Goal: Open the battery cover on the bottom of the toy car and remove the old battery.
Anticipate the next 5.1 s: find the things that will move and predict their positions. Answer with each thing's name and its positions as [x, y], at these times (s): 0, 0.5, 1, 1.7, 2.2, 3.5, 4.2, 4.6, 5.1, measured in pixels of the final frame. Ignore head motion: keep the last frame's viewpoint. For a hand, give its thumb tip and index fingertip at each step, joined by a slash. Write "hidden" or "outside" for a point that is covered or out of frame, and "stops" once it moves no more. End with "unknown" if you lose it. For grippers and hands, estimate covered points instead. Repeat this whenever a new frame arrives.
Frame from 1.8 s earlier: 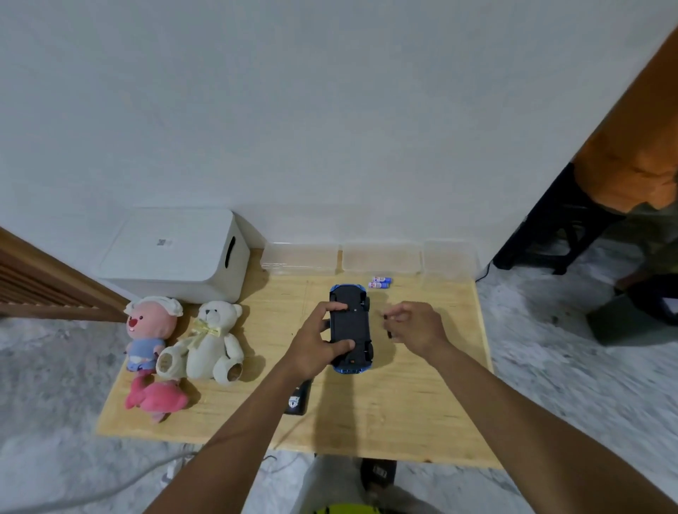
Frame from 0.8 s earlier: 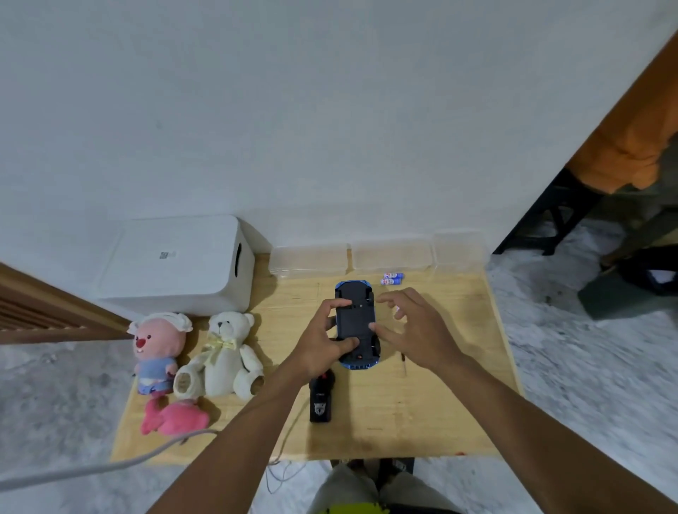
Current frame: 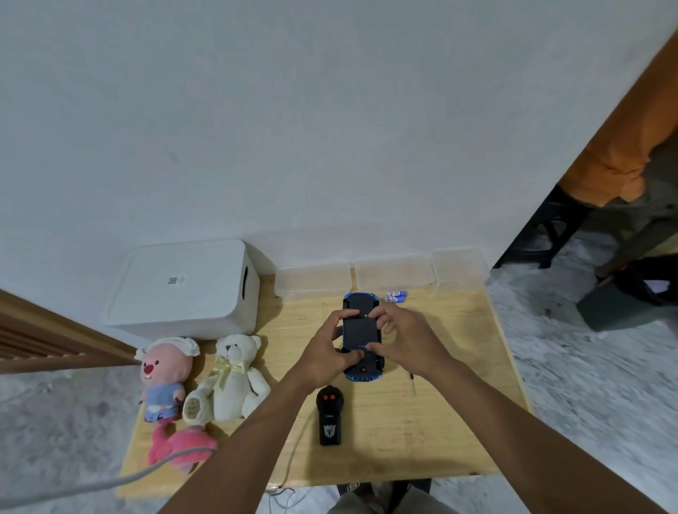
blue and black toy car: [362, 336] [363, 329] [366, 332] [377, 341] [374, 331] [371, 321] [369, 327] stops
black battery cover: [360, 333] [362, 325] [433, 347] [437, 360] [445, 362] stops
blue and white battery: hidden hidden [373, 326] [373, 326] [373, 326] [375, 314] [395, 319] hidden hidden
left hand: [361, 354]/[357, 315] [360, 347]/[360, 306] [365, 349]/[361, 308] [377, 358]/[371, 315] [385, 363]/[368, 311] [380, 353]/[369, 304] [376, 356]/[366, 306] [377, 362]/[365, 312] [384, 362]/[367, 309]
right hand: [368, 349]/[371, 319] [371, 341]/[374, 310] [439, 366]/[442, 338] [440, 356]/[442, 337] [372, 332]/[389, 328] [380, 316]/[389, 307] [374, 321]/[384, 326] [361, 329]/[381, 325] [363, 331]/[375, 323]

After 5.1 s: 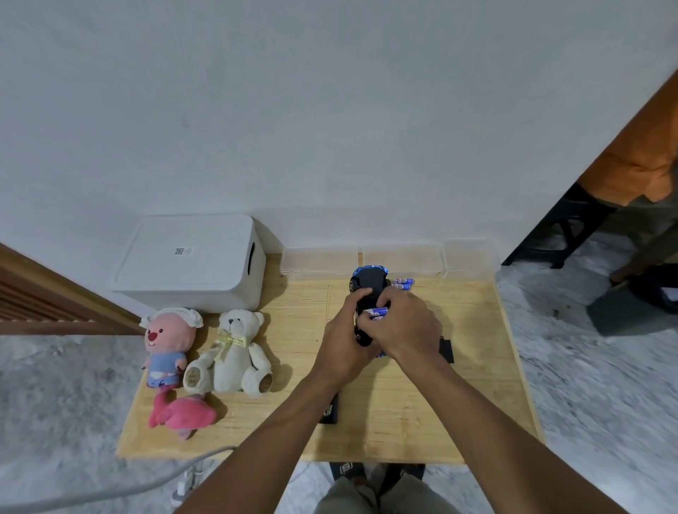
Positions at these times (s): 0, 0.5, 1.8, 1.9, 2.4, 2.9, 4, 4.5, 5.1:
blue and black toy car: [370, 307] [368, 316] [367, 318] [367, 317] [364, 301] [367, 292] [365, 301] [369, 308] [369, 321]
blue and white battery: hidden hidden hidden hidden hidden hidden [400, 302] [412, 290] [408, 322]
blue and white battery: [377, 323] [377, 323] [373, 330] [376, 328] [372, 314] [377, 305] [373, 305] [389, 318] [408, 332]
left hand: [385, 346]/[372, 291] [375, 348]/[367, 298] [376, 353]/[367, 300] [376, 351]/[366, 298] [382, 338]/[363, 287] [382, 329]/[365, 279] [374, 334]/[363, 280] [370, 337]/[363, 286] [371, 344]/[367, 298]
right hand: [366, 313]/[379, 307] [364, 321]/[361, 314] [370, 323]/[387, 323] [367, 322]/[386, 323] [365, 311]/[385, 316] [368, 305]/[386, 300] [368, 303]/[377, 296] [396, 283]/[387, 287] [382, 337]/[382, 305]

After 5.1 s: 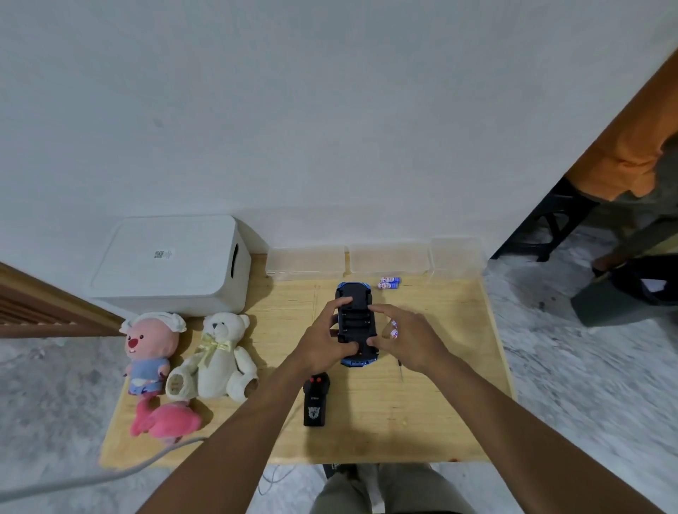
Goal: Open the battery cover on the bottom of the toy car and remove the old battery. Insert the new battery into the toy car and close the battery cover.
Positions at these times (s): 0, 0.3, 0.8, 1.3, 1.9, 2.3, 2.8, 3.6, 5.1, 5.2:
blue and white battery: [394, 324] [387, 329] [400, 312] [439, 295] [481, 277] [484, 276] [489, 269] [496, 270] [451, 261] [452, 260]
blue and white battery: [394, 334] [388, 335] [407, 320] hidden hidden hidden hidden hidden hidden hidden
clear plastic box with lid: [457, 256] [457, 256] [457, 256] [457, 256] [461, 256] [462, 254] [465, 253] [472, 245] [473, 236] [473, 235]
left hand: [357, 347]/[353, 300] [355, 350]/[352, 306] [353, 328]/[344, 302] [439, 269]/[436, 243] [451, 271]/[432, 239] [452, 269]/[433, 237] [453, 265]/[434, 238] [452, 236]/[452, 223] [457, 262]/[447, 216] [457, 261]/[447, 215]
right hand: [368, 339]/[368, 307] [369, 338]/[365, 308] [388, 325]/[383, 305] [483, 282]/[484, 249] [464, 276]/[474, 243] [465, 271]/[476, 241] [466, 270]/[477, 238] [474, 263]/[489, 237] [439, 257]/[450, 255] [439, 255]/[450, 254]

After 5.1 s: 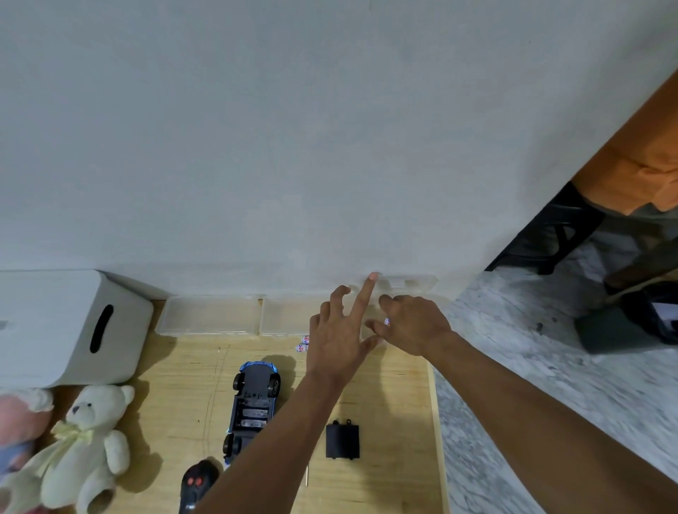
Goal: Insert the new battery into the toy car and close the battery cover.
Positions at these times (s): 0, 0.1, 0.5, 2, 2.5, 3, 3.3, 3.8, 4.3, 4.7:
blue and white battery: [387, 321] [387, 320] hidden [387, 304] stops
clear plastic box with lid: [403, 302] [402, 301] [403, 300] [398, 312] [398, 324] [391, 320] stops
left hand: [385, 330]/[366, 275] [386, 329]/[366, 275] [388, 331]/[366, 275] [391, 332]/[371, 279] [374, 339]/[375, 304] [368, 337]/[369, 312] [368, 329]/[370, 304] [382, 338]/[370, 309] [290, 361]/[293, 337] [242, 454]/[243, 383]
right hand: [368, 318]/[387, 312] [368, 317]/[387, 310] [390, 318]/[393, 307] [421, 315]/[414, 280] [422, 329]/[412, 319] [409, 339]/[406, 318] [398, 346]/[402, 309] [400, 344]/[404, 313] [361, 378]/[344, 364] [315, 395]/[303, 380]

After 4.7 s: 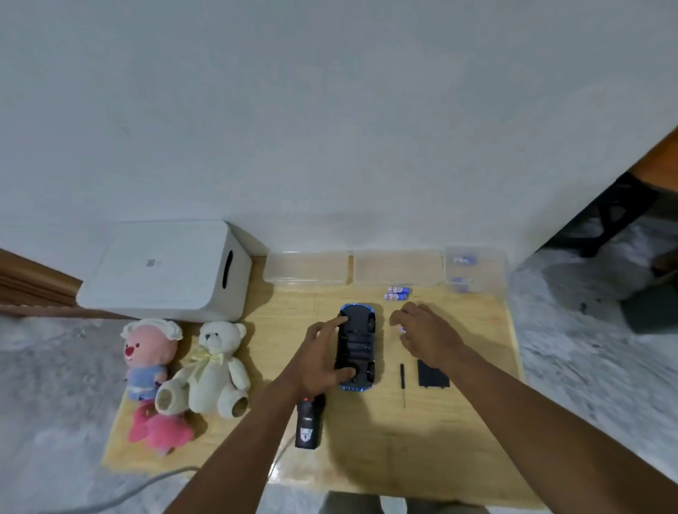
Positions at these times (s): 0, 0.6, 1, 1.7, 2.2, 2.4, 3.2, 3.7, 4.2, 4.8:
blue and black toy car: [356, 347] [351, 345] [345, 332] [346, 331] [342, 330] [342, 329] [350, 303] [340, 304] [339, 316] [338, 322]
blue and white battery: [396, 297] [392, 296] [390, 309] hidden hidden hidden [393, 305] [387, 304] [373, 302] [357, 300]
blue and white battery: [399, 290] [399, 290] [399, 290] [394, 288] [390, 296] [388, 305] [345, 293] [329, 297] [321, 313] [315, 326]
left hand: [352, 376]/[346, 320] [354, 369]/[352, 311] [348, 358]/[344, 301] [348, 356]/[343, 300] [347, 355]/[339, 299] [346, 353]/[339, 298] [356, 328]/[346, 267] [350, 329]/[340, 263] [345, 339]/[338, 274] [345, 343]/[336, 279]
right hand: [408, 333]/[394, 322] [405, 306]/[401, 291] [406, 318]/[401, 308] [398, 298]/[406, 305] [404, 313]/[404, 301] [403, 311]/[396, 298] [360, 294]/[368, 295] [358, 289]/[358, 291] [360, 291]/[379, 308] [335, 303]/[344, 304]

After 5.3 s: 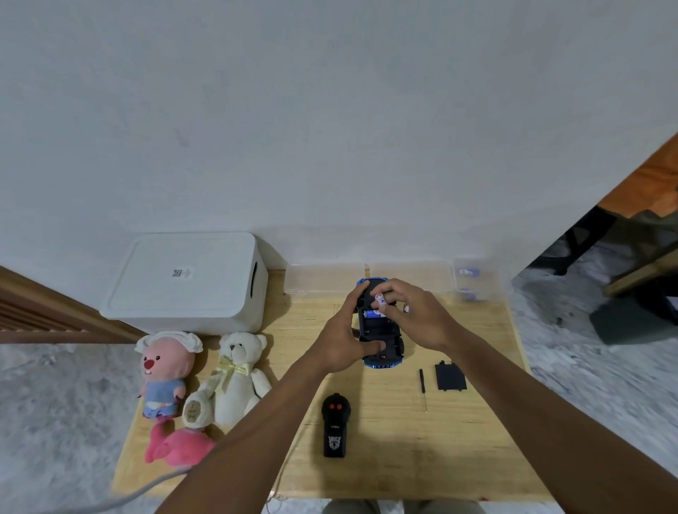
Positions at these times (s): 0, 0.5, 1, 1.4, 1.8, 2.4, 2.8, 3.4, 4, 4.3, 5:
blue and black toy car: [379, 323] [379, 324] [384, 317] [387, 318] [389, 319] [392, 332] [389, 332] [387, 327] [389, 320] [390, 321] [402, 341]
blue and white battery: hidden hidden hidden hidden hidden hidden [417, 305] [396, 316] [391, 327] [388, 330] [403, 348]
blue and white battery: [381, 302] [379, 315] [385, 314] [389, 315] [387, 320] [389, 332] stops
left hand: [379, 346]/[368, 286] [381, 346]/[368, 285] [387, 340]/[373, 279] [388, 342]/[374, 278] [389, 344]/[376, 281] [392, 356]/[376, 292] [387, 355]/[372, 293] [388, 354]/[370, 291] [395, 347]/[373, 282] [391, 349]/[373, 284] [403, 368]/[384, 303]
right hand: [379, 303]/[373, 295] [374, 323]/[366, 314] [371, 317]/[386, 308] [379, 315]/[391, 309] [396, 299]/[403, 304] [382, 318]/[410, 308] [414, 313]/[400, 293] [394, 318]/[406, 307] [394, 324]/[405, 326] [401, 326]/[404, 325] [464, 368]/[457, 347]

